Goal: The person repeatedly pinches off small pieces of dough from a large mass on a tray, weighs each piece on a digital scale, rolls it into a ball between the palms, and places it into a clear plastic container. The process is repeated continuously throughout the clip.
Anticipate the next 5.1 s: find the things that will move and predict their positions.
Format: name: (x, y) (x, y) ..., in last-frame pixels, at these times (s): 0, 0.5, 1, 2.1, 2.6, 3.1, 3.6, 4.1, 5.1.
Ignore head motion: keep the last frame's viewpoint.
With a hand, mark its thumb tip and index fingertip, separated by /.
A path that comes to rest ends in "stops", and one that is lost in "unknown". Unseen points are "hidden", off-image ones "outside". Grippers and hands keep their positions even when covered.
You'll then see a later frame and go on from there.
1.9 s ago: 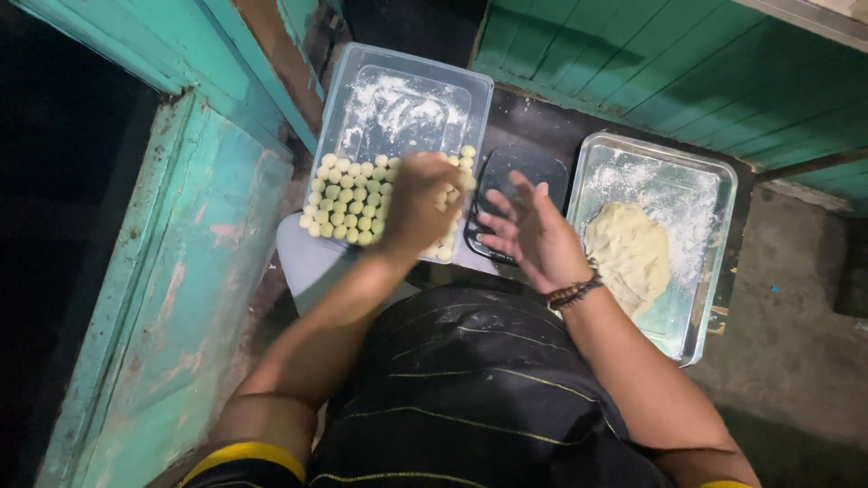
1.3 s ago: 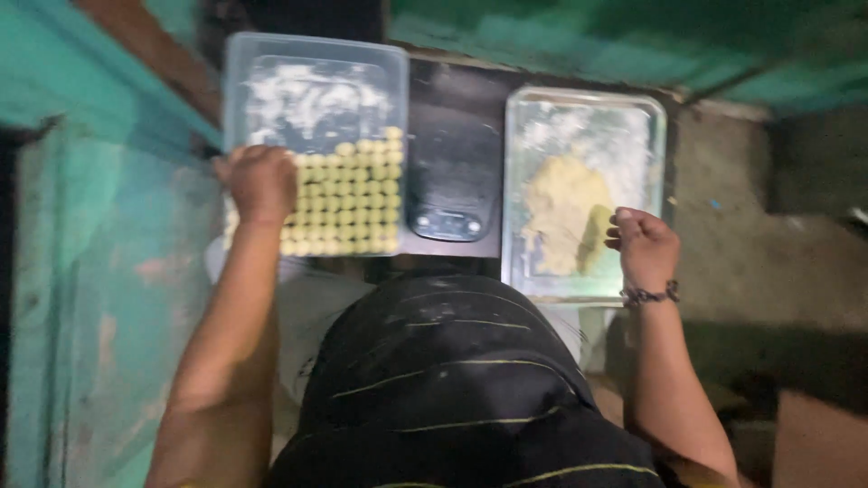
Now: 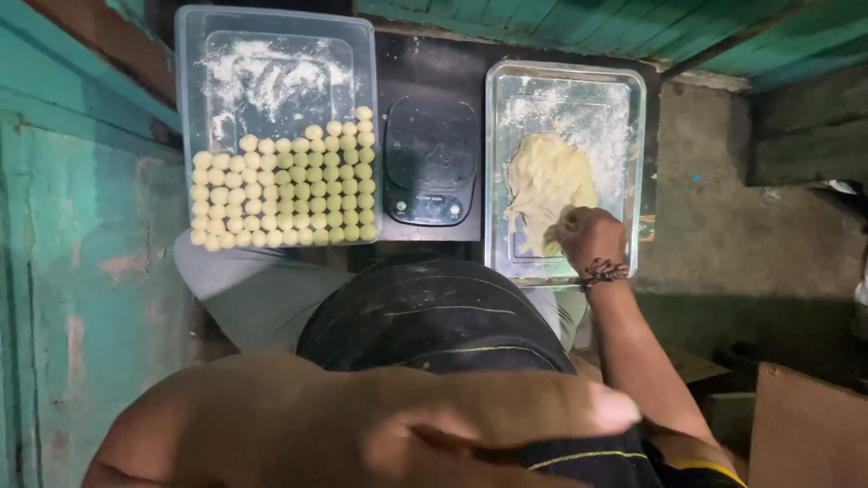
small dough ball: hidden hidden hidden (594, 226) (485, 179) (436, 163) (439, 163) (439, 163) (430, 172)
left hand: (449, 417)/(506, 393) (500, 476)/(493, 470) (335, 245)/(363, 225) (275, 282)/(273, 275) (271, 282)/(269, 271) (271, 283)/(267, 270) (270, 281)/(266, 268) (270, 282)/(267, 270) (277, 272)/(277, 262)
right hand: (558, 227)/(568, 219) (568, 219)/(571, 218) (579, 232)/(577, 218) (592, 223)/(597, 217) (487, 185)/(477, 168) (436, 166)/(429, 159) (518, 182)/(518, 177) (525, 186)/(527, 180) (431, 185)/(434, 170)

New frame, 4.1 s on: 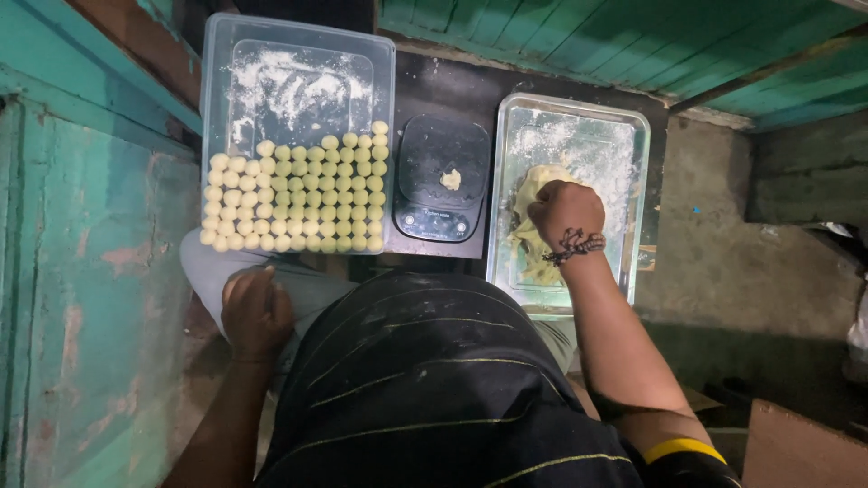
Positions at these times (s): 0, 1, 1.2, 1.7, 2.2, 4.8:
small dough ball: (450, 179) (442, 188) (428, 188) hidden hidden hidden
left hand: (277, 285)/(275, 273) (286, 276)/(288, 267) (317, 251)/(316, 238) (383, 175)/(417, 154) (481, 247)/(480, 155) (463, 220)/(444, 122)
right hand: (534, 208)/(536, 202) (443, 201)/(446, 187) (430, 204)/(432, 188) (403, 232)/(383, 229) (541, 170)/(445, 115) (482, 182)/(388, 157)

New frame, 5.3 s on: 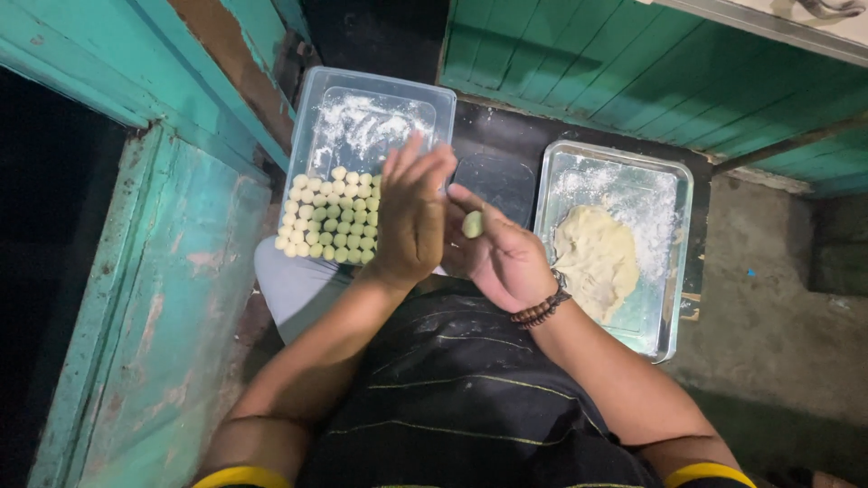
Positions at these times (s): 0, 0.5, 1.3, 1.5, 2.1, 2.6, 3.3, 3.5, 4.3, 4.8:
small dough ball: (472, 224) (468, 217) (480, 246) (471, 249) (465, 247) (470, 238) hidden hidden hidden hidden
left hand: (439, 209)/(458, 165) (472, 227)/(476, 206) (478, 257)/(484, 234) (480, 258)/(481, 241) (472, 256)/(468, 247) (467, 245)/(470, 221) (541, 276)/(553, 233) (553, 283)/(561, 202) (543, 290)/(560, 196) (528, 282)/(537, 183)
right hand: (485, 214)/(455, 190) (492, 209)/(471, 197) (482, 243)/(481, 234) (478, 248)/(480, 241) (510, 245)/(504, 235) (584, 259)/(580, 248) (579, 182)/(514, 152) (571, 190)/(509, 159) (550, 220)/(494, 180) (502, 224)/(445, 211)

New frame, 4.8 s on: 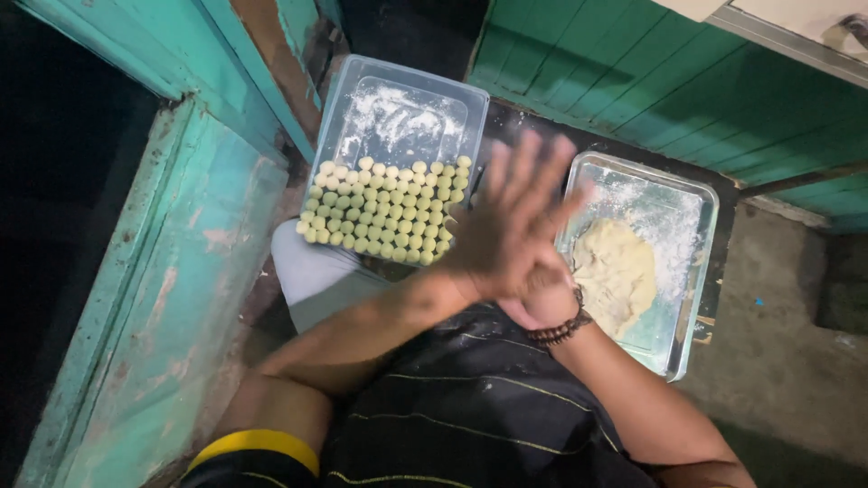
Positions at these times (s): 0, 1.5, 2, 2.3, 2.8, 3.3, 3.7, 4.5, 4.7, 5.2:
left hand: (566, 288)/(589, 189) (352, 158)/(355, 150) (369, 176)/(366, 160) (373, 193)/(372, 182) (374, 230)/(374, 224) (362, 250)/(366, 244) (358, 262)/(359, 258) (352, 258)/(357, 256) (351, 266)/(350, 257) (351, 266)/(349, 260)
right hand: (543, 227)/(483, 208) (667, 290)/(675, 284) (629, 301)/(633, 286) (639, 301)/(639, 291) (635, 301)/(635, 292) (636, 293)/(639, 288) (647, 299)/(653, 293) (530, 222)/(534, 205) (515, 216)/(513, 209) (632, 298)/(632, 287)

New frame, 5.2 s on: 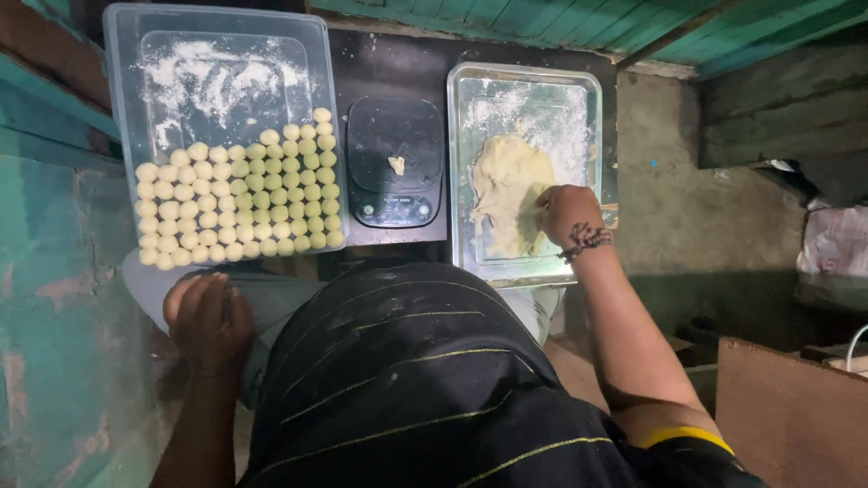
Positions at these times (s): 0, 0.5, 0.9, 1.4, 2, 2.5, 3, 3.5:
left hand: (234, 288)/(228, 281) (231, 286)/(225, 281) (229, 285)/(223, 281) (229, 286)/(223, 281) (236, 280)/(232, 271) (320, 148)/(352, 132) (419, 232)/(390, 155) (473, 291)/(465, 192)
right hand: (541, 215)/(539, 203) (554, 196)/(552, 187) (418, 179)/(408, 164) (417, 159)/(403, 152) (399, 166)/(392, 152) (348, 231)/(330, 225) (473, 184)/(339, 169) (479, 162)/(367, 123)

